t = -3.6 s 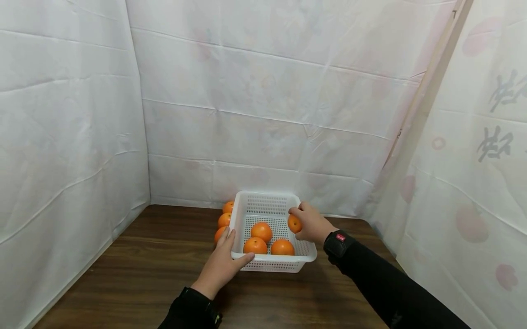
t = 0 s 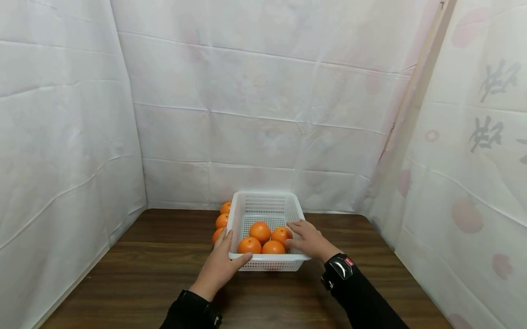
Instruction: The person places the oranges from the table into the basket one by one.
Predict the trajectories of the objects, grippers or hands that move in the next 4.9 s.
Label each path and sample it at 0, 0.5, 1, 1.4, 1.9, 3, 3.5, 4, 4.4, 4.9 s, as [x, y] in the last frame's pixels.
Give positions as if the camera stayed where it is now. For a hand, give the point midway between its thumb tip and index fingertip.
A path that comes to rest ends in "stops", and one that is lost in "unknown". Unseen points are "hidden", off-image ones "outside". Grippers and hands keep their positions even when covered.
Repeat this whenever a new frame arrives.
orange: [218, 237] [218, 237] [218, 237] [218, 237] [218, 237] [222, 241] [218, 255] [220, 250] stops
right hand: [285, 234] [292, 235] [297, 237] stops

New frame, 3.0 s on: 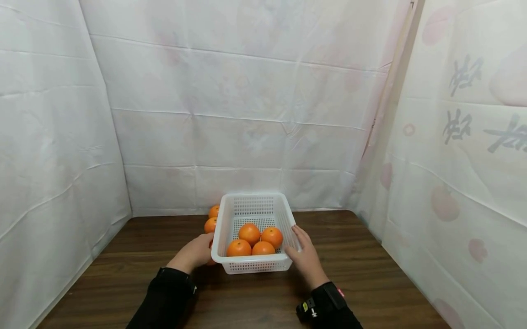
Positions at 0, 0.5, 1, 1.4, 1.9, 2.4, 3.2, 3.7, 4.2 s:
orange: [211, 245] [207, 259] [209, 254] [209, 254] [210, 254] [209, 254] [210, 254] [207, 252] [201, 243]
left hand: [221, 249] [220, 252] [214, 261] [214, 260] [214, 261] [214, 261] [214, 261] [209, 262] [204, 250]

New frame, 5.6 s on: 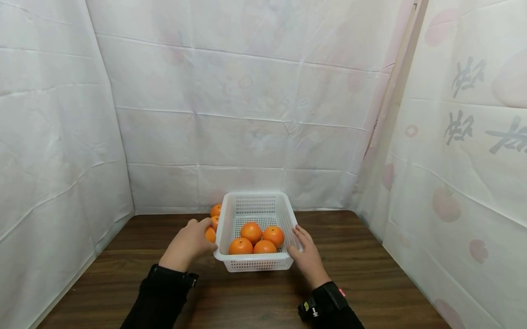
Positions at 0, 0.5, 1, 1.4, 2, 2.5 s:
orange: [210, 235] [211, 234] [214, 234] [217, 229] [223, 226] [227, 223]
left hand: [212, 241] [214, 242] [215, 237] [219, 235] [224, 231] [227, 229]

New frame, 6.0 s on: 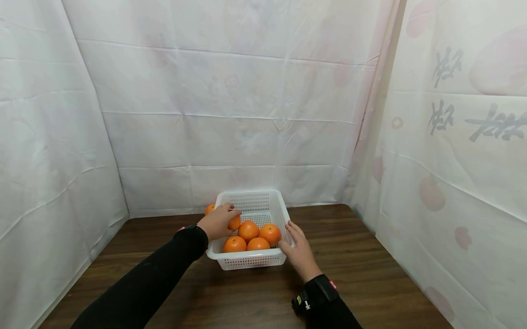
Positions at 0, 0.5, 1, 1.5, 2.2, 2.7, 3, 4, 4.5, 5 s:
orange: [234, 222] [235, 224] [235, 226] [237, 228] [238, 233] [239, 234] [241, 234] [248, 235] stops
left hand: [236, 226] [237, 226] [237, 229] [238, 231] [243, 236] [244, 234] [244, 234] [244, 235] [244, 236] [242, 231]

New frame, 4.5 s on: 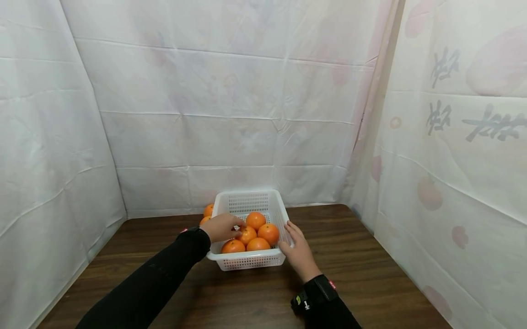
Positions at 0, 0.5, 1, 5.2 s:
orange: [205, 221] [205, 221] hidden [202, 257]
left hand: [242, 235] [241, 230] [221, 211] [212, 255]

